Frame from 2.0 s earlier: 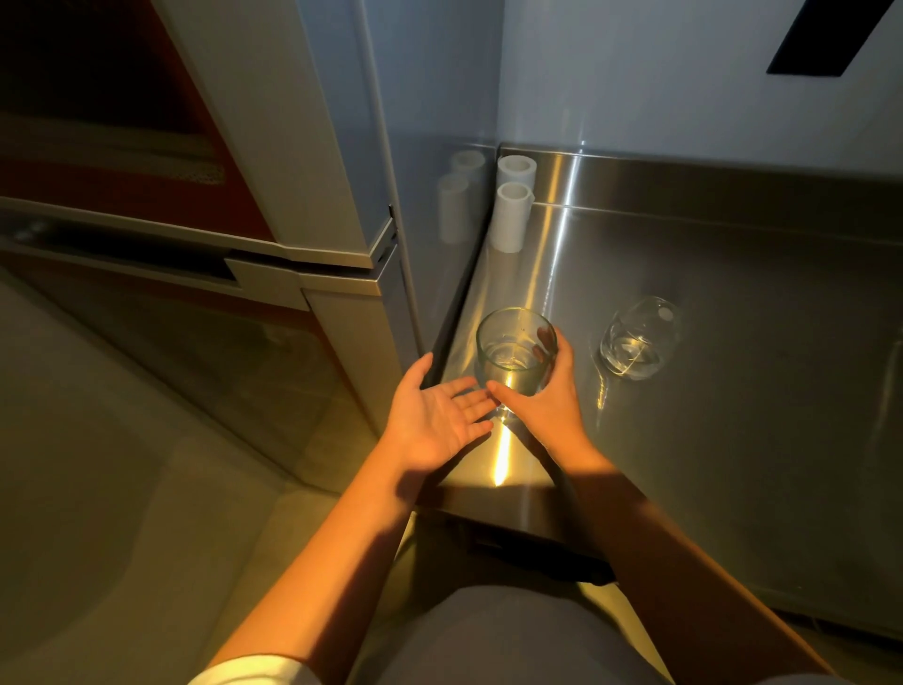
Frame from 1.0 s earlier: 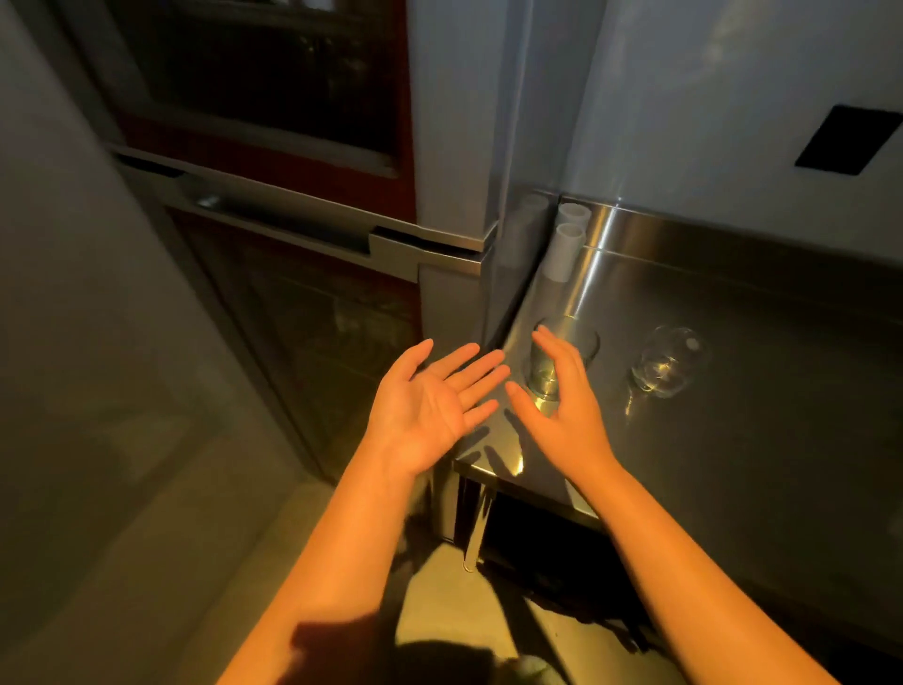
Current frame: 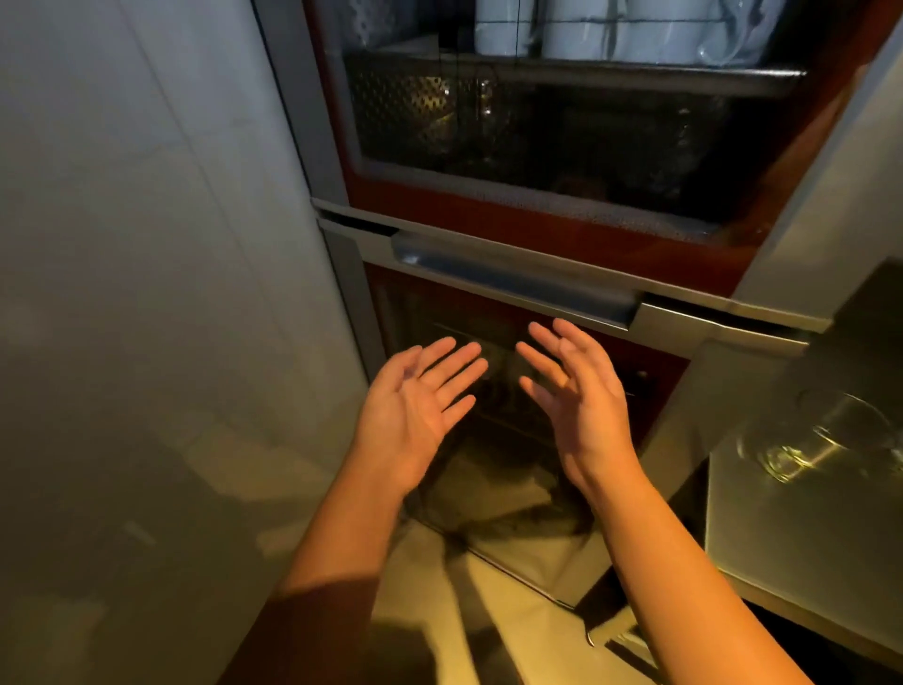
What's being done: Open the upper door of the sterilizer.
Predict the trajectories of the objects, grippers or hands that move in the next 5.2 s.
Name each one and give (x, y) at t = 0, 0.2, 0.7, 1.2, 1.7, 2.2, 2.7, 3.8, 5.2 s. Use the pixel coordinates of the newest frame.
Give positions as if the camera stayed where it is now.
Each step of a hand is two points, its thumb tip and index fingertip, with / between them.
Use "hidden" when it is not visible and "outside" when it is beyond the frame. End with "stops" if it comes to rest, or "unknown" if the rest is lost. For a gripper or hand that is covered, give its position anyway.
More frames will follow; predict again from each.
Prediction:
red-framed glass upper sterilizer door: (550, 120) (550, 120) (550, 120) (550, 120) (550, 102) (543, 100) (487, 114) (190, 95) outside
left hand: (423, 348)/(462, 338) (432, 327)/(443, 309) (417, 311)/(423, 262) (401, 326)/(410, 281) (375, 344)/(383, 294) (348, 332)/(369, 284) (345, 372)/(382, 318) (156, 445)/(177, 382) outside
right hand: (559, 340)/(552, 318) (550, 308)/(533, 293) (507, 270)/(491, 266) (492, 241)/(487, 249) (481, 233)/(485, 247) (472, 227)/(481, 244) (453, 261)/(434, 275) (156, 358)/(107, 303) (99, 399)/(23, 333)

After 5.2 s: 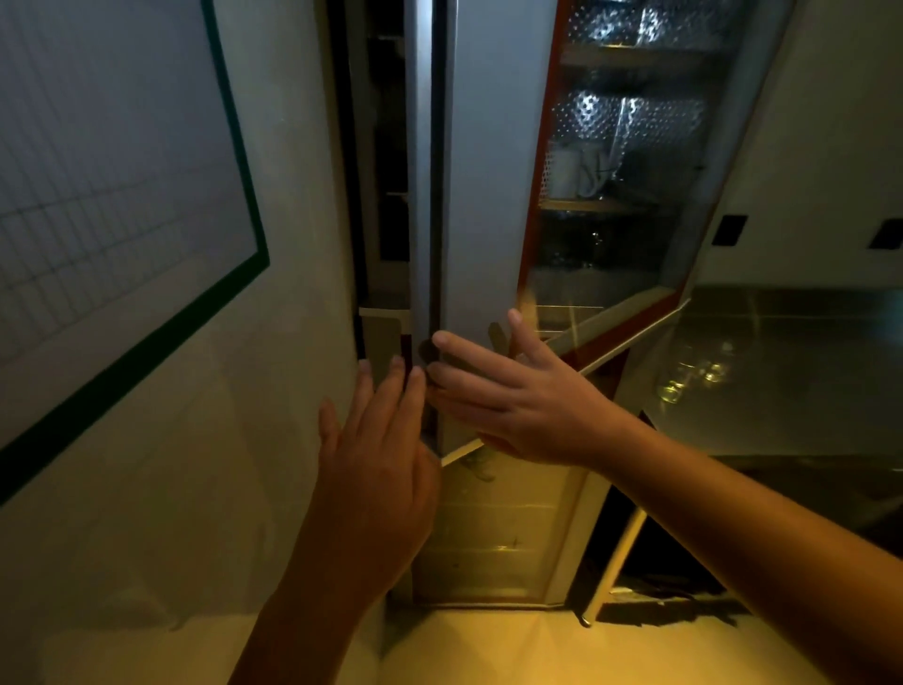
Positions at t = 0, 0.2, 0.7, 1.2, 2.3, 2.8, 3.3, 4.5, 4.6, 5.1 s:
red-framed glass upper sterilizer door: (614, 169) (629, 182) (635, 189) (651, 220) outside outside (862, 275) stops
left hand: (417, 433)/(412, 366) (430, 439)/(429, 363) (434, 456)/(430, 378) (494, 462)/(487, 370) (785, 446)/(787, 334) (800, 462)/(828, 355) (675, 441)/(703, 362) (584, 347)/(578, 307) (585, 345)/(583, 312) (605, 393)/(612, 358)
right hand: (475, 406)/(428, 374) (492, 428)/(454, 390) (485, 430)/(450, 386) (541, 448)/(502, 413) (836, 456)/(829, 409) (874, 452)/(872, 400) (722, 423)/(725, 377) (580, 343)/(585, 306) (582, 340)/(589, 307) (617, 361)/(624, 355)

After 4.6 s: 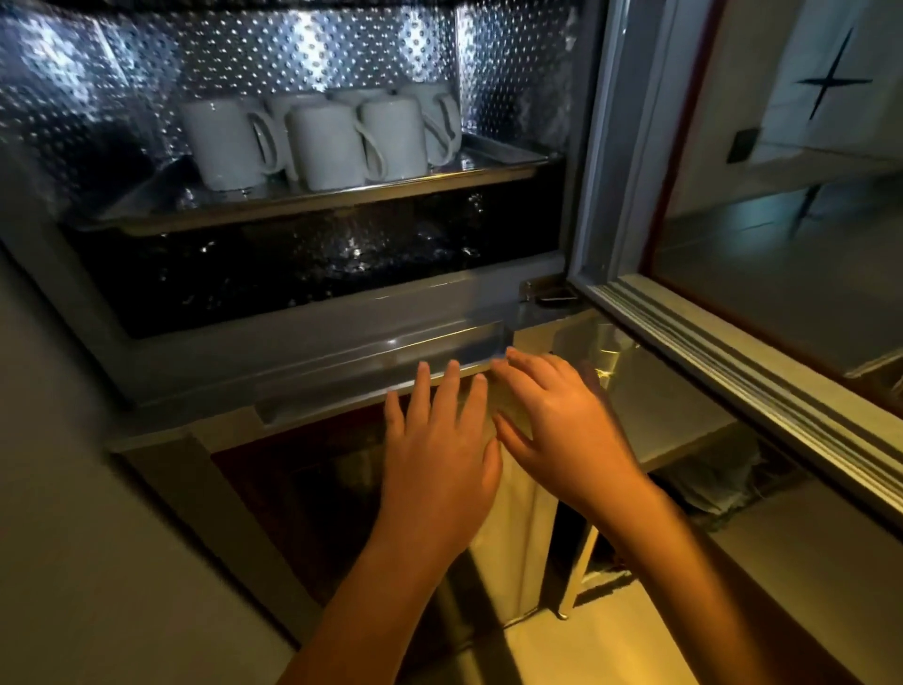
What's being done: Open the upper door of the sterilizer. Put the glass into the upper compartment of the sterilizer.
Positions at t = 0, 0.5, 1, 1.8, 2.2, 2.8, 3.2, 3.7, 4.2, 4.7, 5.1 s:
tall clear glass with narrow base: (607, 354) (607, 354) (607, 354) (607, 354) (607, 354) (609, 350) (639, 359) (677, 392) (651, 409) (596, 402) (545, 360)
left hand: (498, 424)/(480, 365) (537, 447)/(533, 393) (584, 444)/(587, 421) (630, 424)/(628, 395) (622, 423)/(619, 382) (616, 419)/(620, 385) (634, 408)/(636, 366) (632, 398)/(645, 396) (605, 411)/(643, 431) (550, 412)/(593, 429) (481, 380)/(527, 387)
right hand: (491, 414)/(488, 353) (543, 405)/(548, 386) (589, 437)/(602, 411) (635, 387)/(646, 358) (620, 364)/(637, 332) (594, 355)/(623, 331) (621, 349)/(654, 337) (665, 391)/(701, 368) (628, 419)/(668, 384) (572, 431)/(612, 377) (523, 402)/(546, 341)

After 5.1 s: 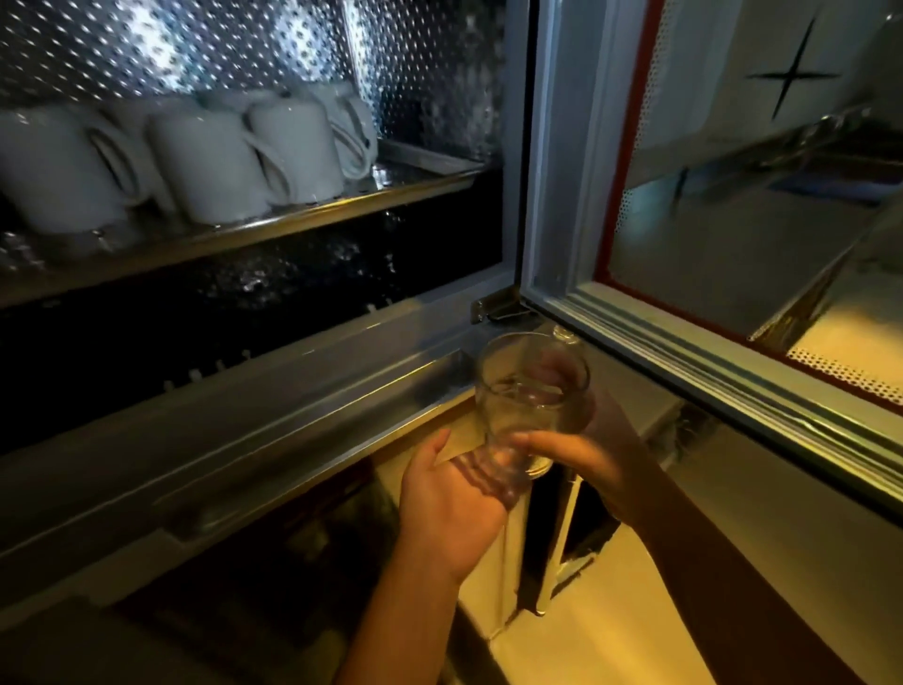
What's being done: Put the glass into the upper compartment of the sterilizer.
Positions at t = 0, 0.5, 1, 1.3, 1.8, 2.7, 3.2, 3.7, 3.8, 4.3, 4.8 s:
tall clear glass with narrow base: (529, 400) (448, 355) (295, 269) (150, 222) outside outside outside outside stops
left hand: (455, 430)/(506, 426) (374, 398)/(441, 371) (221, 339)/(330, 316) (65, 299)/(207, 278) outside/(69, 238) outside/(13, 303) outside/(14, 303) outside outside (187, 323)/(134, 243) (391, 372)/(366, 306)
right hand: (512, 451)/(522, 374) (440, 400)/(447, 299) (288, 305)/(298, 213) (113, 243)/(150, 160) outside outside outside outside outside (193, 295)/(166, 216) (420, 386)/(398, 315)

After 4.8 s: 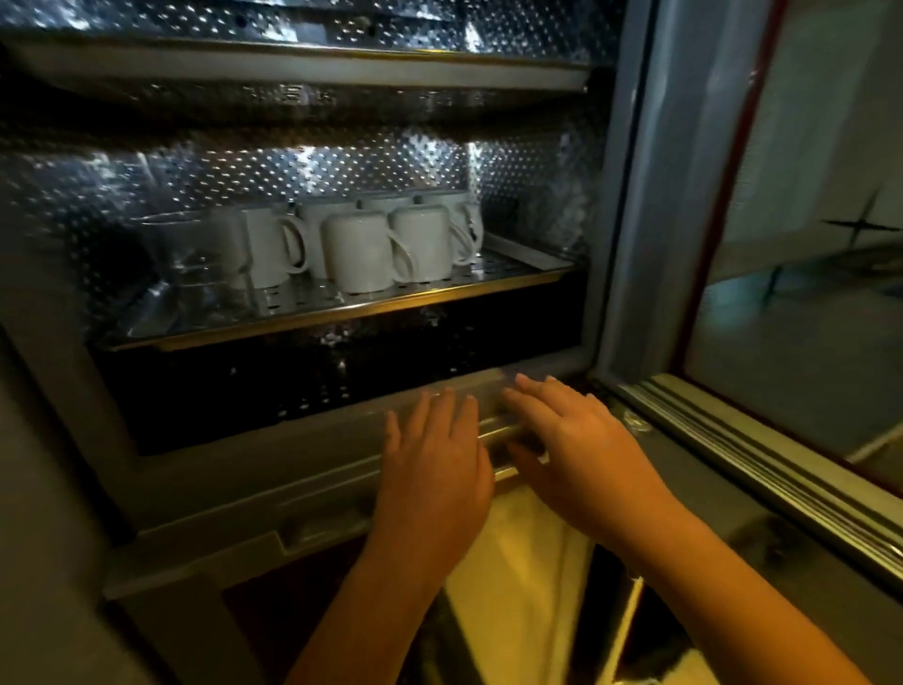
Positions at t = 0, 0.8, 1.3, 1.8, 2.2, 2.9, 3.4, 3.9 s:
left hand: (485, 430)/(470, 373) (686, 564)/(661, 504) (668, 542)/(659, 517) (667, 496)/(667, 481) (643, 464)/(664, 459) (643, 461)/(665, 465) unknown
right hand: (507, 447)/(495, 384) (682, 630)/(677, 553) (661, 556)/(669, 516) (675, 519)/(677, 488) (661, 447)/(672, 426) (656, 400)/(674, 393) (632, 402)/(668, 387) (646, 412)/(675, 398)

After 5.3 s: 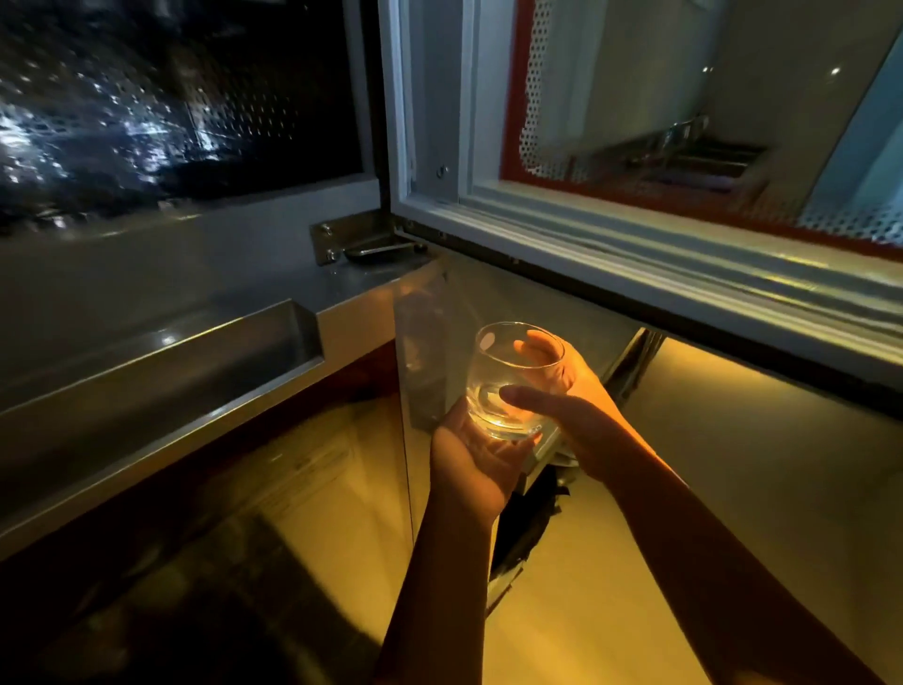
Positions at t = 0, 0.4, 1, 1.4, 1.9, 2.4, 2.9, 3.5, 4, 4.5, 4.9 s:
short rounded clear glass: hidden (505, 399) (267, 470) hidden hidden hidden hidden hidden hidden hidden hidden

